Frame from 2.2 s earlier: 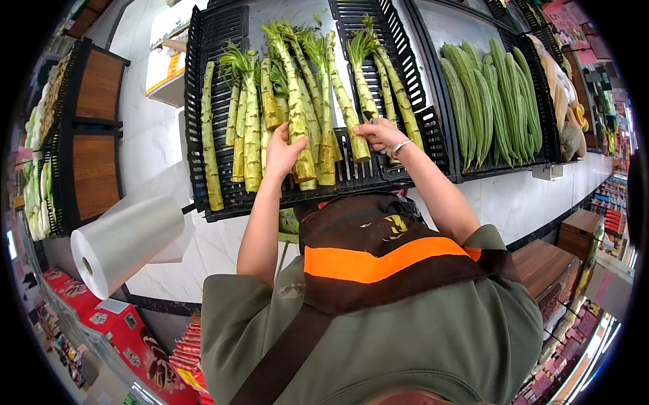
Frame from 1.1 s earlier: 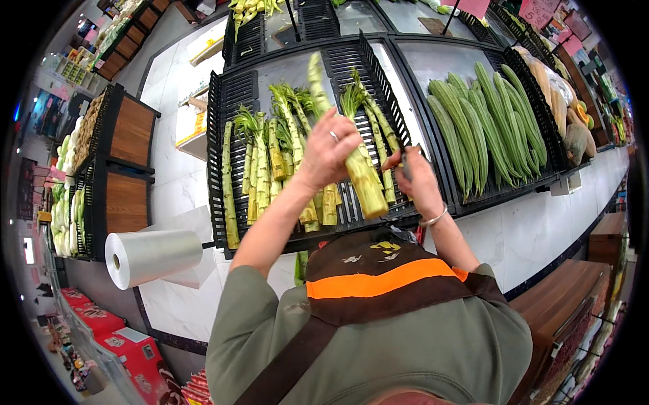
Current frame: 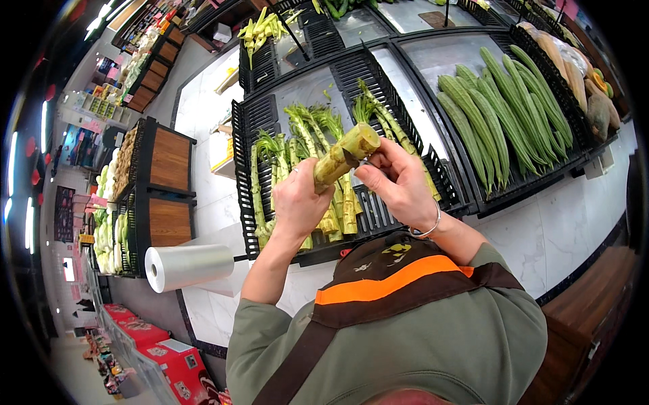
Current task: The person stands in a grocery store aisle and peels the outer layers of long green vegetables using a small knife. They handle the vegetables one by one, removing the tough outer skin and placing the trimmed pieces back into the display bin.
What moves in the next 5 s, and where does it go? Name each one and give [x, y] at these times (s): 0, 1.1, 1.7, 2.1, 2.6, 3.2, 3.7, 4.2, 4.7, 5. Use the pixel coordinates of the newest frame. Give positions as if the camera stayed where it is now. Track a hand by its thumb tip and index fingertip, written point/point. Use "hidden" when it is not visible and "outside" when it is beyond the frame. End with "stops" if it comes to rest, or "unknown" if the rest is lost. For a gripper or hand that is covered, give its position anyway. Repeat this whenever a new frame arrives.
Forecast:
small knife: [352, 159] hidden [372, 196] hidden hidden hidden [277, 193] [286, 195] [298, 208] [302, 210]
leafless celtuce stalk: [322, 172] [339, 238] [347, 245] [334, 259] [313, 257] [282, 292] [302, 249] [309, 254] [326, 255] [331, 253]
left hand: [327, 182]/[317, 162] [351, 259]/[351, 249] [350, 259]/[357, 256] [344, 284]/[347, 269] [331, 262]/[326, 254] [282, 265]/[276, 267] [318, 244]/[304, 241] [319, 254]/[309, 257] [331, 257]/[321, 259] [333, 256]/[324, 258]
right hand: [359, 170]/[357, 150] [385, 192]/[369, 184] [386, 191]/[358, 185] [399, 183]/[361, 187] [339, 200]/[320, 183] [245, 217]/[263, 219] [276, 217]/[276, 193] [290, 198]/[286, 199] [300, 196]/[299, 209] [302, 199]/[304, 211]

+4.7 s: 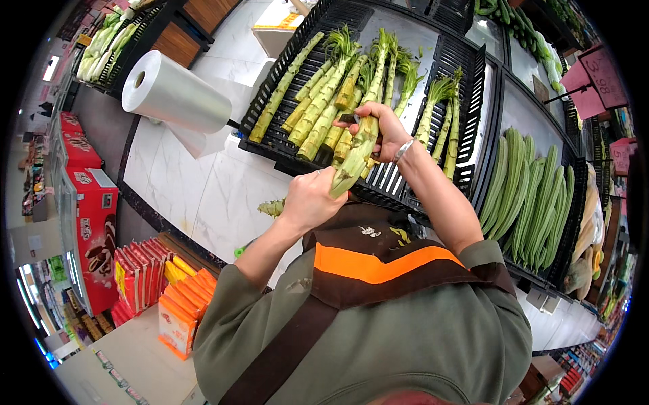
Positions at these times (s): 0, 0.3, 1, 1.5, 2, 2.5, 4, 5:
small knife: [347, 118] [345, 123] [364, 109] [389, 135] [410, 159] [412, 180] [425, 186] [425, 140]
leafless celtuce stalk: [340, 182] [345, 184] [367, 175] [389, 143] [258, 24] hidden hidden hidden
celtuce stalk with bushy leaves: [401, 106] [401, 106] [401, 106] [401, 106] [401, 106] [401, 106] [427, 94] [400, 102]
left hand: [342, 187]/[332, 183] [345, 188]/[337, 185] [379, 167]/[371, 162] [393, 131]/[414, 122] [266, 28]/[254, 10] [378, 120]/[381, 130] [424, 135]/[412, 120] [390, 146]/[383, 139]
right hand: [357, 110]/[346, 121] [355, 114]/[346, 125] [383, 93]/[356, 107] [391, 96]/[373, 104] [411, 141]/[396, 146] [419, 162]/[397, 165] [437, 172]/[420, 166] [411, 140]/[411, 138]

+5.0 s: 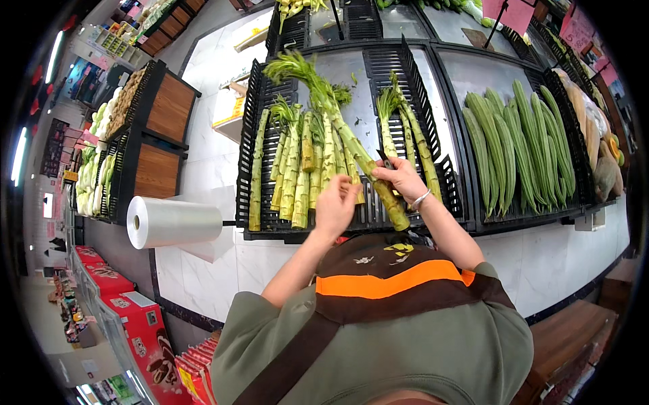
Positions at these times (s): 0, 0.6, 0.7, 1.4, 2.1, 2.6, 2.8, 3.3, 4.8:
small knife: [386, 162] [382, 173] [380, 175] [377, 190] [377, 183] [378, 177] [378, 174] [353, 139] hidden
celtuce stalk with bushy leaves: [350, 142] [337, 163] [334, 162] [312, 167] [331, 182] [308, 167] [268, 148] [306, 139] hidden
left hand: [357, 186]/[349, 183] [326, 147]/[331, 147] [325, 149]/[330, 148] [293, 148]/[302, 152] [342, 147]/[344, 163] [305, 135]/[314, 146] [252, 129]/[265, 142] [337, 158]/[333, 142] [314, 192]/[312, 182]
right hand: [374, 170]/[374, 167] [368, 191]/[373, 186] [366, 194]/[372, 188] [360, 203]/[367, 193] [373, 216]/[368, 196] [362, 204]/[363, 186] [366, 193]/[363, 183] [340, 140]/[341, 140] [357, 189]/[371, 188]

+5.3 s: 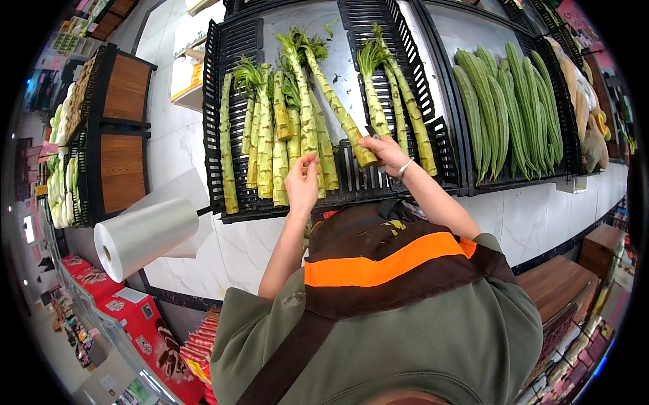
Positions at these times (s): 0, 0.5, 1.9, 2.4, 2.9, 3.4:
small knife: hidden [398, 178] hidden [413, 172] [416, 165] [423, 139]
celtuce stalk with sparse leaves: [334, 103] [360, 109] [330, 92] [332, 95] [338, 114] [374, 84]
left hand: [313, 163]/[314, 155] [341, 130]/[347, 127] [265, 41]/[267, 47] [258, 33]/[256, 46] [288, 67]/[294, 60] [156, 130]/[140, 132]
right hand: [360, 141]/[359, 144] [390, 132]/[374, 137] [396, 181]/[412, 171] [401, 181]/[416, 175] [389, 185]/[402, 168] [400, 147]/[409, 144]

